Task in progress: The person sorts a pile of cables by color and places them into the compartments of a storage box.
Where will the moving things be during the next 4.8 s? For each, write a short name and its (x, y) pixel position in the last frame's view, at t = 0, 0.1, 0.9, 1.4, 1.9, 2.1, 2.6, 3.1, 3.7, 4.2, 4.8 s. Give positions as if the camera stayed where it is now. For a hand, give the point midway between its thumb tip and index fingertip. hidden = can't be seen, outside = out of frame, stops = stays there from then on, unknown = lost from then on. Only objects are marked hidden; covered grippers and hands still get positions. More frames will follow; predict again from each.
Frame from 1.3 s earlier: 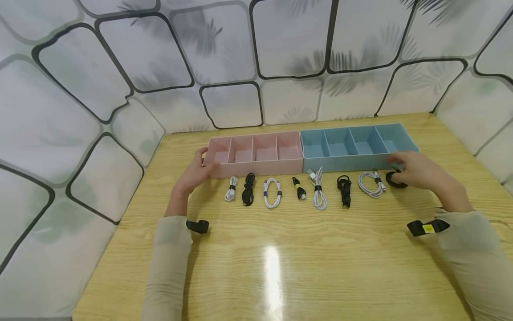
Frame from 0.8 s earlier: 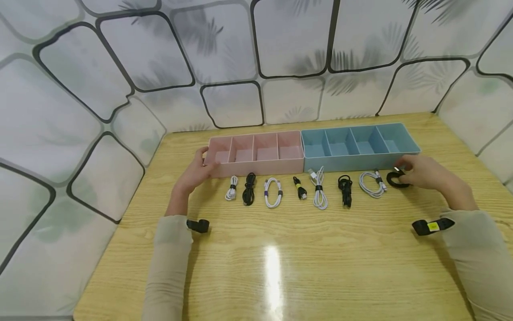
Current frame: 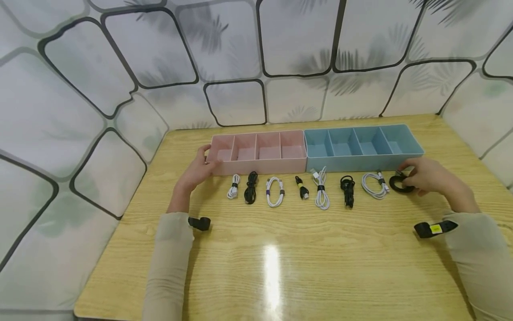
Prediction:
black ring-coiled cable: (402, 183) (400, 182) (384, 174) (358, 156) (327, 145) (317, 145) (305, 143) (301, 144) (300, 146) (300, 145) (291, 154)
right hand: (399, 177) (397, 176) (382, 167) (357, 149) (328, 139) (319, 138) (307, 137) (303, 137) stops

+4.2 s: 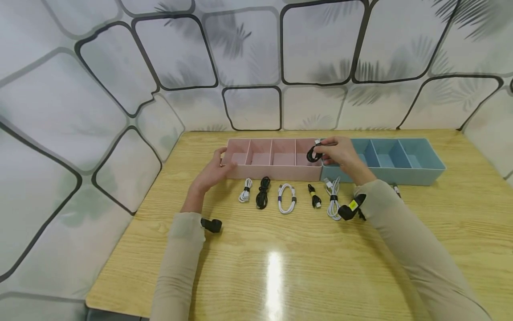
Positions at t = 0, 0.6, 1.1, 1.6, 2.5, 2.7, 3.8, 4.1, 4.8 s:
black ring-coiled cable: (315, 153) (304, 162) stops
right hand: (317, 146) (318, 146) (319, 144) (331, 147) (364, 169) (365, 174) (358, 194) (358, 196) (355, 197)

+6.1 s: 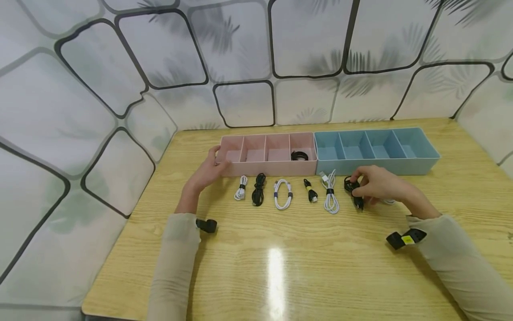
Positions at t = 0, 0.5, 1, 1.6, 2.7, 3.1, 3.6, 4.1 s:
black bundled cable: (354, 193) (354, 188) (345, 178) (322, 158) (294, 146) (291, 147) (290, 148) (287, 147)
right hand: (349, 188) (350, 184) (343, 173) (321, 152) (295, 142) (289, 141) (287, 141) (285, 140)

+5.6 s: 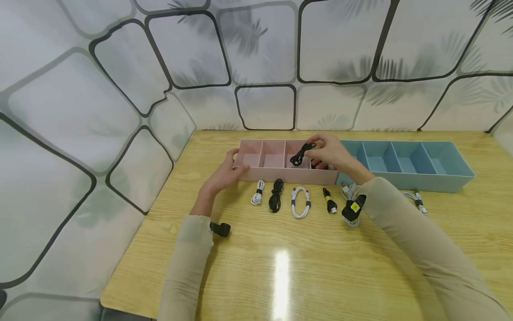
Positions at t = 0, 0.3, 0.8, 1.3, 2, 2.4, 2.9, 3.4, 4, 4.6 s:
right hand: (304, 148) (304, 147) (305, 148) (310, 148) (331, 149) (336, 160) (331, 175) (328, 184) (326, 192) (323, 198)

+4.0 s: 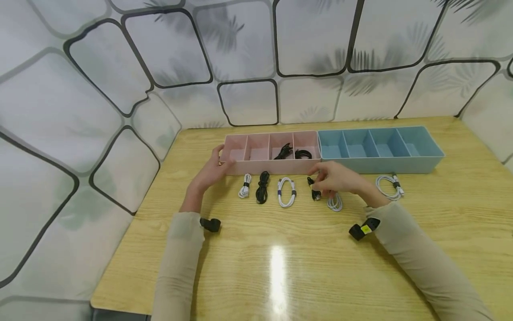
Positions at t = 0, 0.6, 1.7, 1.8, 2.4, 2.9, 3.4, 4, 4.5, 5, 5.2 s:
small black cable with yellow tie: (313, 188) (313, 188) (314, 189) (314, 189) (311, 185) (306, 181) (305, 176) (300, 165) (298, 155) (288, 152) (284, 150)
right hand: (309, 181) (307, 186) (310, 191) (310, 191) (308, 187) (306, 181) (305, 176) (301, 165) (298, 154) (286, 148) (283, 146)

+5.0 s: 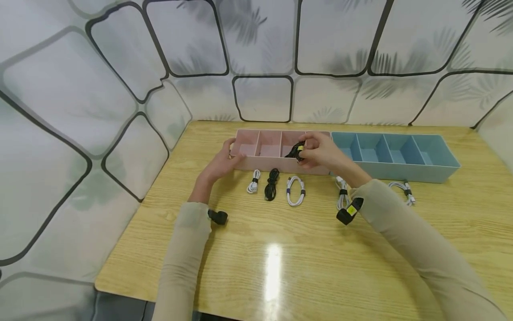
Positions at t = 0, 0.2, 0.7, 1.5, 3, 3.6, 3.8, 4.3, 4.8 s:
small black cable with yellow tie: (301, 151) (297, 149) (290, 145) (281, 143) (269, 154) stops
right hand: (299, 146) (295, 145) (290, 142) (281, 140) (279, 142) (280, 142) (281, 142) (282, 145) (278, 153)

